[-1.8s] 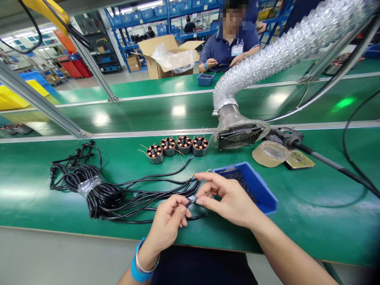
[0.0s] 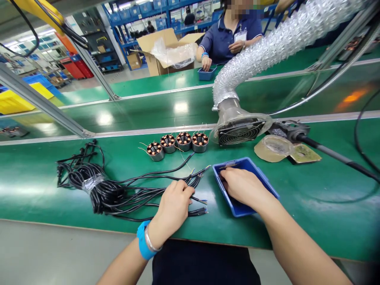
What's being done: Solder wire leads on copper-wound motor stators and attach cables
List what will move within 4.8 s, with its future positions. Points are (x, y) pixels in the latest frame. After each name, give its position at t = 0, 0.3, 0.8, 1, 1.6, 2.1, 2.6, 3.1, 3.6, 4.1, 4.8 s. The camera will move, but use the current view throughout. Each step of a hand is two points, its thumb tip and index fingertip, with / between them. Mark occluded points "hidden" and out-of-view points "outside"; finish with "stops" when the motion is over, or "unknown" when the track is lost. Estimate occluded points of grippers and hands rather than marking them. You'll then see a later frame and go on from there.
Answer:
bundle of black power cables: (108, 192) (108, 191) (109, 190) (109, 190) (109, 189) (109, 188) (106, 182) (107, 188) stops
left hand: (186, 197)/(191, 192) (177, 178)/(175, 173) (184, 192)/(185, 186) (190, 191)/(192, 188) (207, 191)/(207, 194) (207, 193)/(205, 197) (206, 195)/(197, 192) (201, 190)/(196, 188) (202, 190)/(198, 191) stops
right hand: (227, 180)/(225, 182) (227, 176)/(224, 175) (229, 180)/(225, 178) (231, 175)/(227, 179) (214, 180)/(209, 181) (212, 187)/(203, 179) (223, 180)/(217, 177) (229, 174)/(226, 179) (213, 182)/(204, 176) (212, 185)/(205, 179) (211, 187)/(201, 174)

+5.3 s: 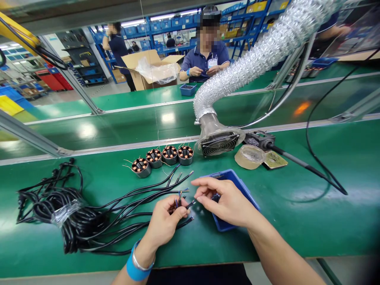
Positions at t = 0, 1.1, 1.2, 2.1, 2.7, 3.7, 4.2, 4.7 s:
left hand: (189, 207)/(187, 208) (185, 200)/(188, 199) (185, 201)/(189, 201) (191, 210)/(193, 209) (192, 212)/(187, 209) (190, 211)/(191, 210) (191, 211)/(190, 210) (189, 209)/(186, 207)
right hand: (201, 198)/(191, 186) (216, 189)/(215, 196) (216, 187)/(217, 193) (203, 203)/(193, 200) (204, 205)/(194, 198) (202, 197)/(193, 188) (198, 201)/(190, 190) (194, 197)/(192, 196)

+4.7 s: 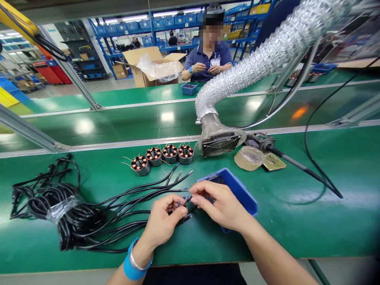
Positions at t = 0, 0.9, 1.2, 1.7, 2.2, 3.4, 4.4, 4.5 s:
right hand: (194, 197)/(192, 195) (198, 193)/(193, 190) (196, 196)/(189, 193) (188, 204)/(187, 199) (215, 197)/(210, 192) (193, 203)/(193, 208) (189, 208)/(190, 212) (188, 209)/(188, 212)

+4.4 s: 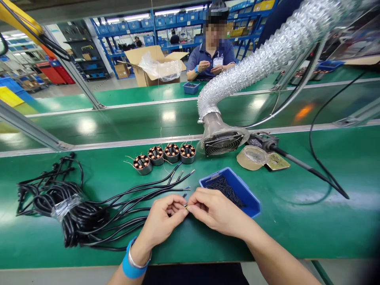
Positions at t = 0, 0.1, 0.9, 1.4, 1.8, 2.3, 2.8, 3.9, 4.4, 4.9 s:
left hand: (188, 210)/(188, 207) (189, 212)/(186, 206) (188, 213)/(188, 211) (190, 215)/(184, 206) (180, 202)/(180, 202) (182, 203)/(182, 206) (182, 206)/(182, 208) (178, 193)/(183, 192) (186, 194)/(186, 197) (189, 205)/(188, 206)
right hand: (191, 207)/(192, 211) (190, 208)/(190, 211) (197, 203)/(191, 200) (195, 211)/(185, 205) (215, 190)/(212, 191) (195, 200)/(194, 202) (193, 203)/(187, 199) (212, 190)/(209, 192) (213, 187)/(212, 191) (197, 197)/(197, 202)

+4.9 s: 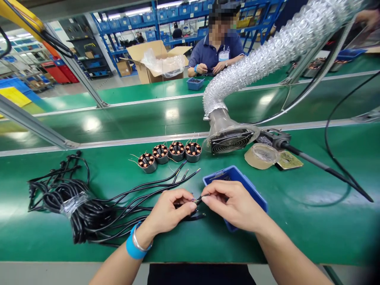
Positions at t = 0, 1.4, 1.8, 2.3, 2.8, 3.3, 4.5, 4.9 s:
right hand: (205, 197)/(205, 202) (205, 194)/(199, 200) (205, 195)/(199, 201) (201, 199)/(196, 197) (206, 192)/(201, 192) (206, 193)/(201, 193) (210, 197)/(200, 189) (206, 201)/(194, 189)

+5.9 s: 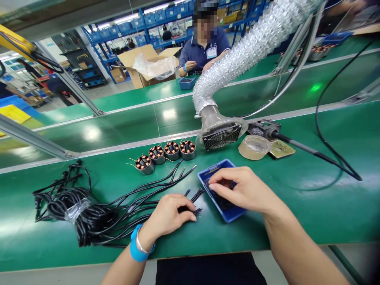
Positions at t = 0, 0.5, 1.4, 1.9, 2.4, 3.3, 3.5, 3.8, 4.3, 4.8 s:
bundle of black power cables: (94, 216) (96, 218) (100, 207) (100, 206) (98, 207) (97, 210) stops
left hand: (198, 217)/(196, 214) (191, 177)/(192, 176) (194, 189)/(192, 191) (196, 193)/(194, 193) (196, 195)/(195, 194) (193, 190)/(190, 191) (191, 190)/(190, 193) (191, 189)/(190, 193) (193, 193)/(187, 193) (193, 194)/(189, 192)
right hand: (210, 187)/(208, 188) (222, 181)/(218, 181) (206, 181)/(197, 180) (205, 184)/(197, 181) (205, 187)/(197, 186) (199, 183)/(196, 184) (200, 180)/(199, 183) (198, 180)/(197, 180) (197, 190)/(193, 184) (220, 181)/(219, 185)

